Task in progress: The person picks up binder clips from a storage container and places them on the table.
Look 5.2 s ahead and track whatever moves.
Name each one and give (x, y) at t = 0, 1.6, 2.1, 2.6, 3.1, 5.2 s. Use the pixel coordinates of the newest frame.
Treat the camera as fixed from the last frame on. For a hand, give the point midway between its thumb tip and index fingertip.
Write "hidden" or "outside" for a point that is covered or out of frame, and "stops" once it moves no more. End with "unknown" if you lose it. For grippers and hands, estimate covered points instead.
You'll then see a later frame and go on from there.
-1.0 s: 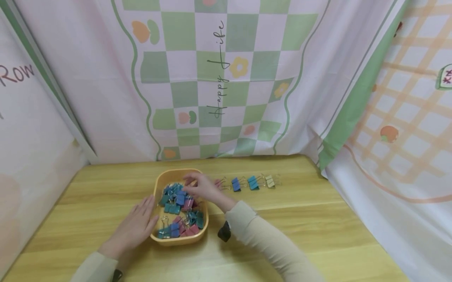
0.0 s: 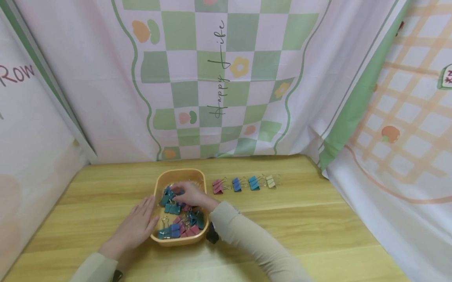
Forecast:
blue binder clip: hidden (189, 185) (209, 172) (230, 162) (259, 160) (286, 180)
right hand: (181, 195) (199, 177) (221, 163) (245, 154) (276, 151) (306, 157)

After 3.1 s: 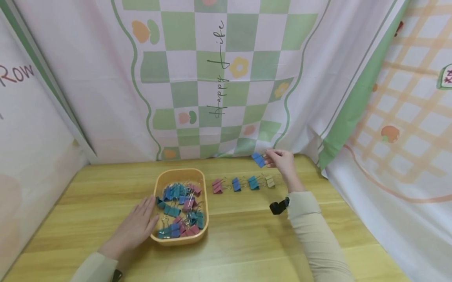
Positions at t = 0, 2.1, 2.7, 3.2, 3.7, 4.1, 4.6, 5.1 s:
blue binder clip: (258, 160) (285, 180) stops
right hand: (275, 151) (305, 157) (264, 142) (229, 155) (204, 172) (191, 184) (184, 193) (182, 196)

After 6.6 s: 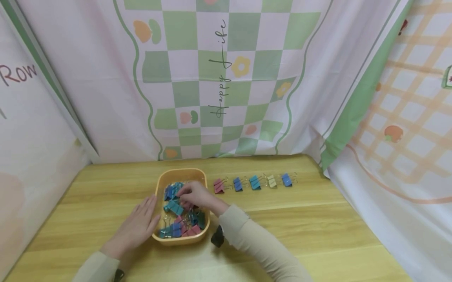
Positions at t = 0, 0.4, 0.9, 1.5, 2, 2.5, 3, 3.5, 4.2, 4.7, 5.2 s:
teal binder clip: (175, 208) (175, 203) (174, 205) (175, 202) (184, 193) (203, 187) (217, 194) (221, 201) stops
right hand: (188, 197) (192, 193) (192, 195) (193, 191) (205, 185) (224, 180) (236, 187) (239, 193) (238, 192) (236, 181) (220, 177)

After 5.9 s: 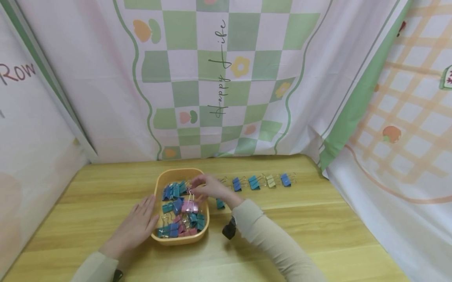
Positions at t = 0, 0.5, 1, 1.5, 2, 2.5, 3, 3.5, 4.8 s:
pink binder clip: (190, 206) (190, 207) (189, 208) (190, 201) (198, 190) (216, 185) (231, 188) (238, 195) (240, 199)
right hand: (200, 188) (198, 192) (197, 192) (202, 186) (216, 176) (234, 173) (250, 177) (256, 185) (261, 180)

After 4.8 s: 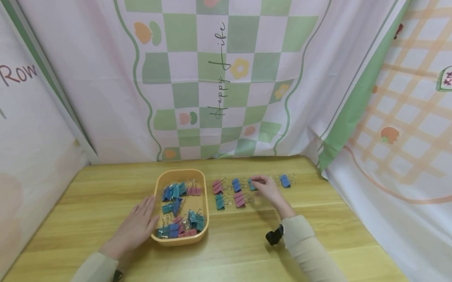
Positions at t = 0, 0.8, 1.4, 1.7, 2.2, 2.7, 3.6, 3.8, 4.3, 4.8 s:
blue binder clip: (177, 206) (177, 206) (177, 206) (177, 206) (177, 206) (177, 207) (187, 195) (194, 191) (217, 184) (240, 181)
right hand: (261, 180) (233, 163) (203, 178) (192, 188) (185, 200) (184, 202) (197, 192) (204, 188) (228, 180) (251, 179)

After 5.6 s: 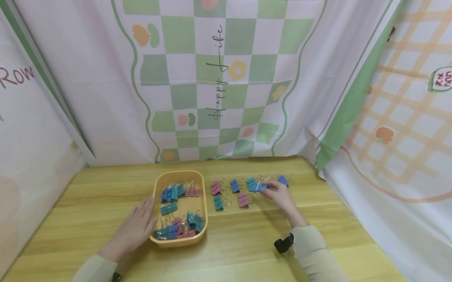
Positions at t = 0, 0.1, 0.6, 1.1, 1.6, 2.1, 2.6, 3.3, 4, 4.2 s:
blue binder clip: (259, 188) (260, 188) (264, 193) (264, 199) stops
right hand: (271, 187) (272, 186) (277, 190) (276, 196) (276, 194) (279, 179) (258, 163) (218, 176) (197, 201) (195, 206)

